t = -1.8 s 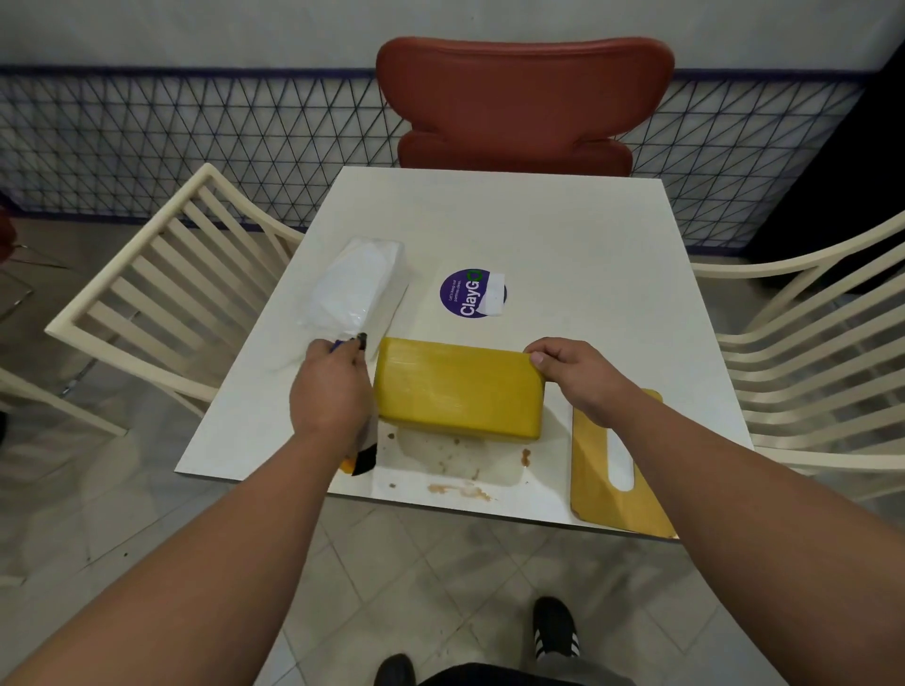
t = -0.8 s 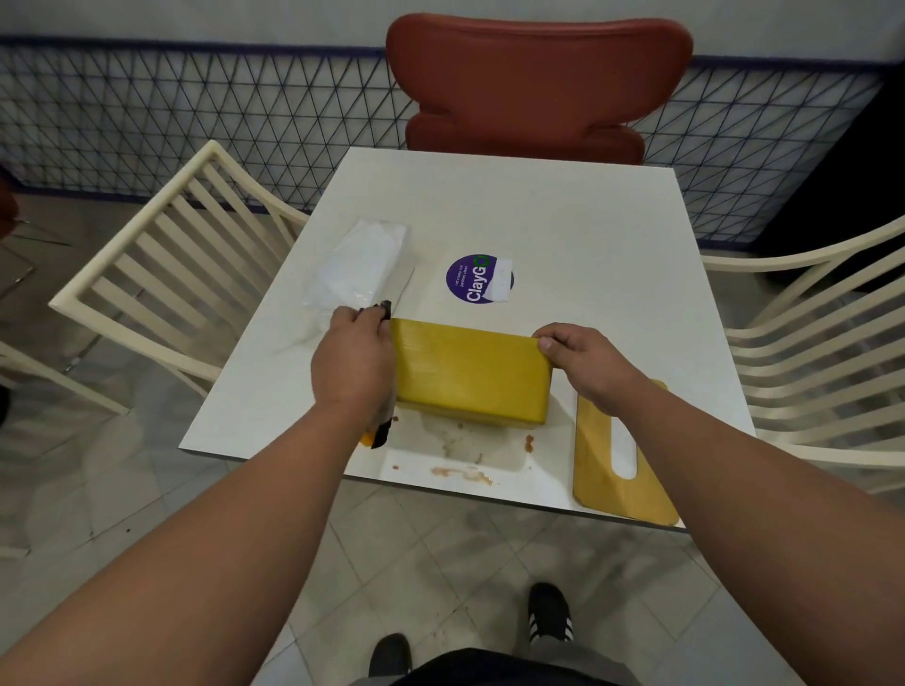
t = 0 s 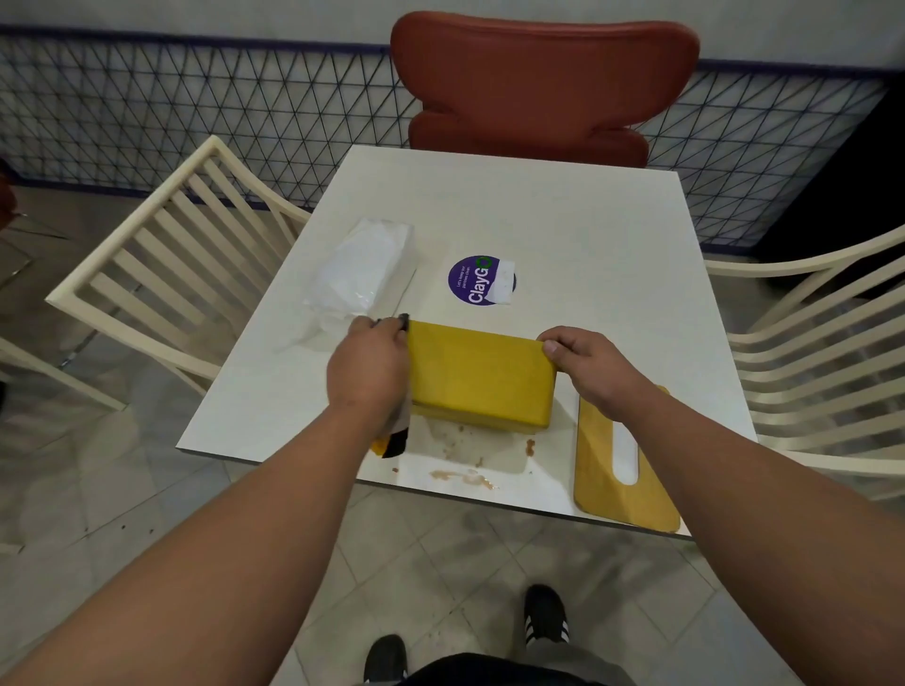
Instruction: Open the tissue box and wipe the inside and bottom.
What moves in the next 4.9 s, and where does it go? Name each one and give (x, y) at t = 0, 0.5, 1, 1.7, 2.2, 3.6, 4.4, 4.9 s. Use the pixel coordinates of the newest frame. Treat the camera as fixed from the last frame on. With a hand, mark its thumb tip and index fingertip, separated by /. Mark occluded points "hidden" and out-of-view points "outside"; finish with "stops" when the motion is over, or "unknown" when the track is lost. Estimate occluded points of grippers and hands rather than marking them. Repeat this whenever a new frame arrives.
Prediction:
yellow plastic tissue box: (470, 375) (470, 376) (443, 368) (464, 361) (486, 378) (486, 371) (485, 366) (484, 363)
grey, black and orange cloth: (396, 421) (382, 420) (338, 425) (405, 437) (372, 405) (465, 317) (460, 307) (446, 311)
left hand: (393, 325)/(397, 324) (369, 336)/(375, 330) (325, 347)/(339, 340) (375, 353)/(392, 344) (403, 313)/(423, 301) (463, 315)/(476, 310) (452, 304)/(462, 291) (433, 308)/(446, 295)
right hand: (545, 341)/(532, 351) (482, 322)/(472, 327) (407, 307)/(400, 311) (512, 311)/(497, 327) (540, 331)/(524, 348) (535, 323)/(520, 341) stops

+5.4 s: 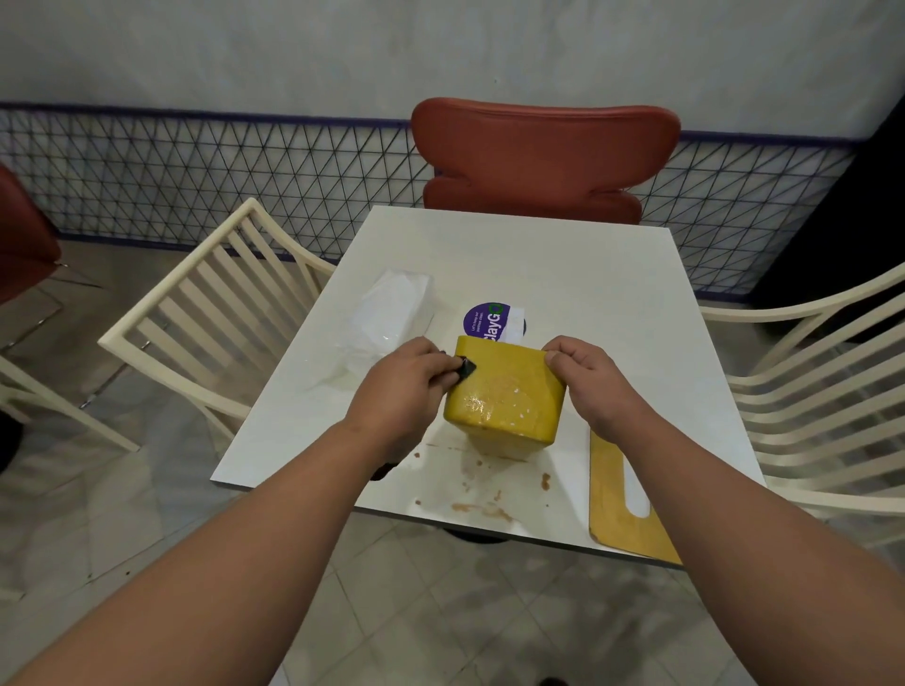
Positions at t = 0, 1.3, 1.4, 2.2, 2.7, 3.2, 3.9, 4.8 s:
grey, black and orange cloth: (464, 369) (506, 421) (539, 432) (460, 468) (435, 497) (455, 509) (466, 467) (533, 419)
left hand: (453, 368)/(460, 355) (511, 434)/(512, 421) (540, 446)/(540, 436) (472, 408)/(473, 395) (463, 385)/(460, 390) (505, 392)/(503, 390) (523, 382)/(520, 378) (538, 408)/(538, 402)

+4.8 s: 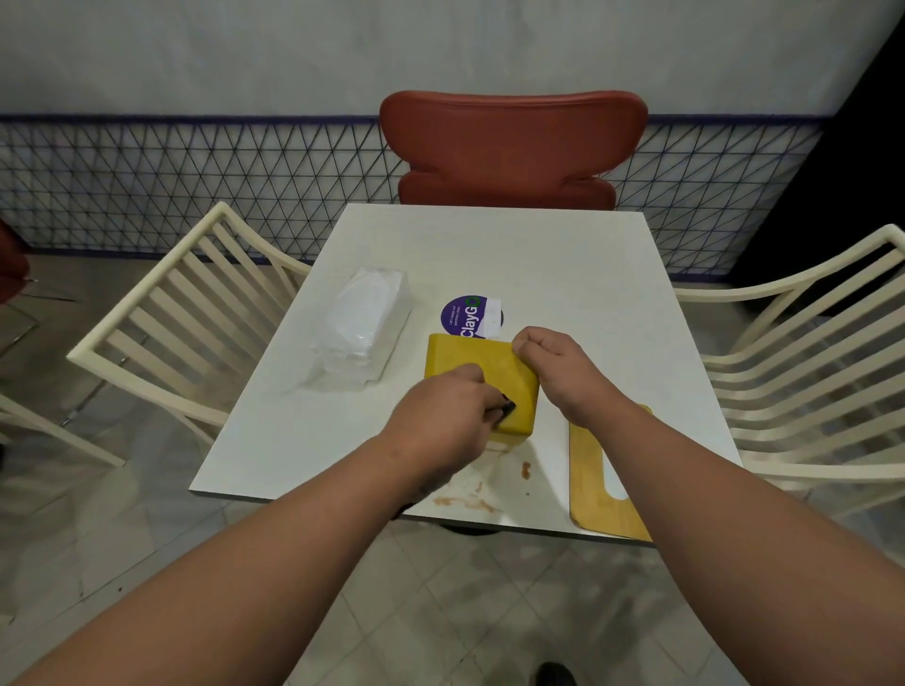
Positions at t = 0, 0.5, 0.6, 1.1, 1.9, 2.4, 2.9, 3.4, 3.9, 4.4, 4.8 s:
grey, black and orange cloth: (503, 409) (416, 455) (417, 448) (439, 444) (459, 431) (425, 426) (431, 455) (531, 377) (528, 413) (503, 404) (469, 461)
left hand: (506, 398)/(508, 392) (480, 346)/(482, 344) (475, 336)/(475, 336) (481, 341)/(483, 343) (498, 325)/(496, 330) (446, 324)/(448, 328) (479, 342)/(483, 336) (530, 374)/(534, 375) (531, 404)/(539, 398) (503, 395)/(505, 388) (508, 365)/(507, 366)
right hand: (517, 343)/(516, 362) (516, 345)/(515, 365) (516, 344)/(514, 363) (540, 346)/(528, 358) (535, 344)/(529, 362) (533, 333)/(529, 355) (524, 328)/(523, 352) (522, 333)/(524, 357) (523, 330)/(527, 354) (524, 329)/(528, 355) (518, 335)/(521, 360)

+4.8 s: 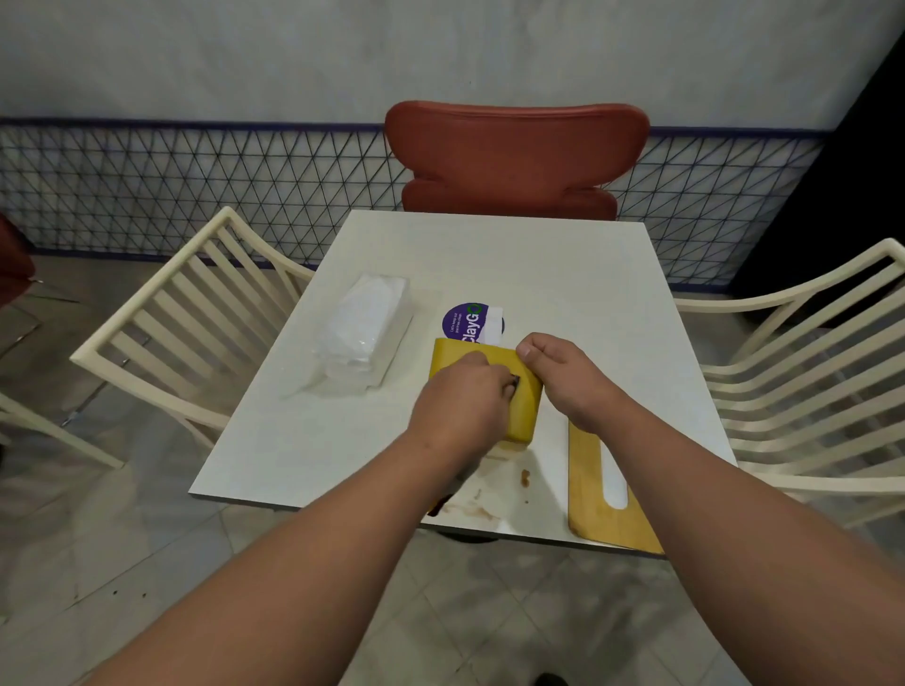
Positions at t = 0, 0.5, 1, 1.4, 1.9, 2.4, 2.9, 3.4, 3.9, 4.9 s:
yellow plastic tissue box: (486, 390) (486, 390) (487, 399) (457, 416) (470, 431) stops
grey, black and orange cloth: (468, 468) (416, 445) (387, 455) (359, 463) (381, 483) (366, 483) (425, 390) (359, 463) (364, 464) (366, 497)
left hand: (508, 373)/(507, 374) (424, 351)/(429, 358) (388, 361)/(398, 365) (356, 376)/(365, 382) (394, 404)/(395, 400) (380, 398)/(374, 380) (421, 381)/(430, 378) (389, 374)/(396, 371) (390, 380)/(396, 379) (399, 403)/(407, 400)
right hand: (519, 343)/(522, 368) (517, 345)/(482, 345) (458, 335)/(466, 352) (515, 378)/(508, 385) (537, 414)/(528, 422) (446, 375)/(442, 383) (451, 377)/(445, 387) (451, 376)/(444, 386) (434, 374)/(432, 381) (434, 375)/(432, 378)

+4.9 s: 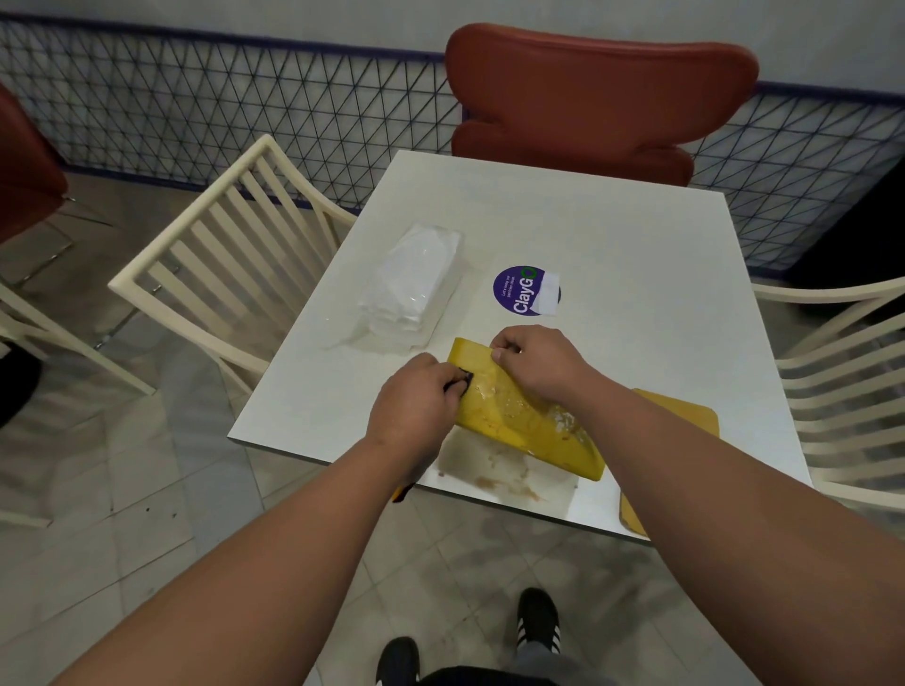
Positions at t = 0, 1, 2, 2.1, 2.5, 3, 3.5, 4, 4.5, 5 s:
grey, black and orange cloth: (417, 468) (427, 456) (494, 419) (432, 485) (417, 493) (446, 499) (486, 522) (575, 453) (584, 450) (485, 513)
left hand: (459, 373)/(465, 369) (462, 361)/(460, 359) (494, 421)/(497, 415) (456, 397)/(459, 394) (442, 394)/(444, 394) (470, 404)/(469, 404) (509, 421)/(507, 417) (578, 458)/(578, 441) (583, 451)/(580, 448) (521, 412)/(519, 412)
right hand: (497, 346)/(492, 347) (497, 345)/(493, 348) (498, 342)/(494, 345) (499, 342)/(495, 344) (557, 344)/(546, 356) (588, 372)/(576, 388) stops

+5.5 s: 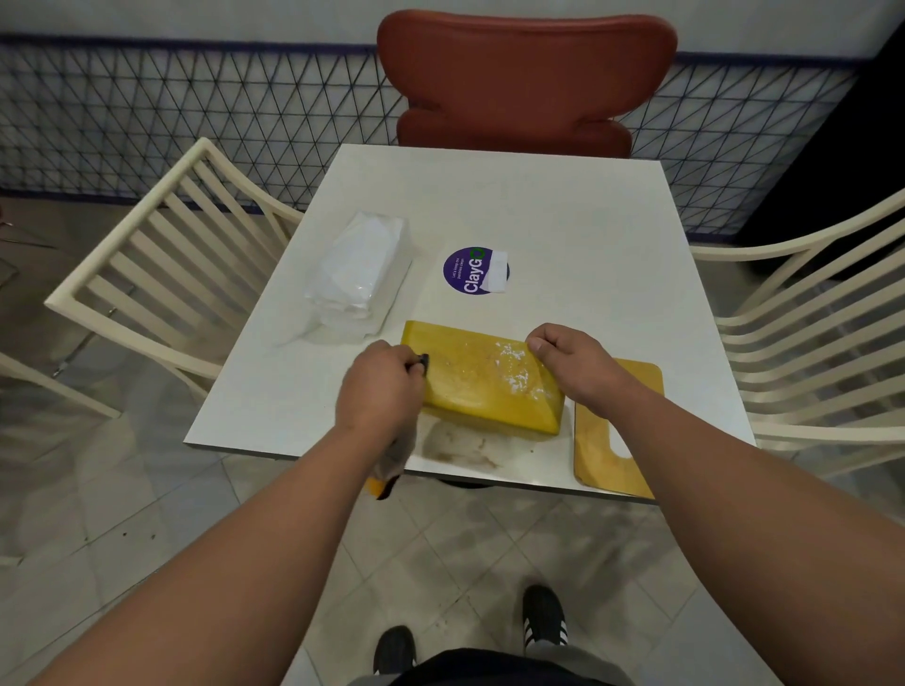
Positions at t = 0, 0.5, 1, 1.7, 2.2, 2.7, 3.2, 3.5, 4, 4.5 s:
grey, black and orange cloth: (394, 453) (401, 446) (433, 377) (435, 414) (430, 413) (424, 425) (479, 393) (441, 428) (480, 409) (466, 359)
left hand: (414, 356)/(413, 361) (424, 347)/(424, 354) (449, 378)/(428, 367) (455, 352)/(447, 336) (454, 330)/(453, 321) (458, 350)/(460, 340) (483, 399)/(485, 386) (460, 374)/(459, 362) (492, 407)/(488, 397) (479, 351)/(478, 344)

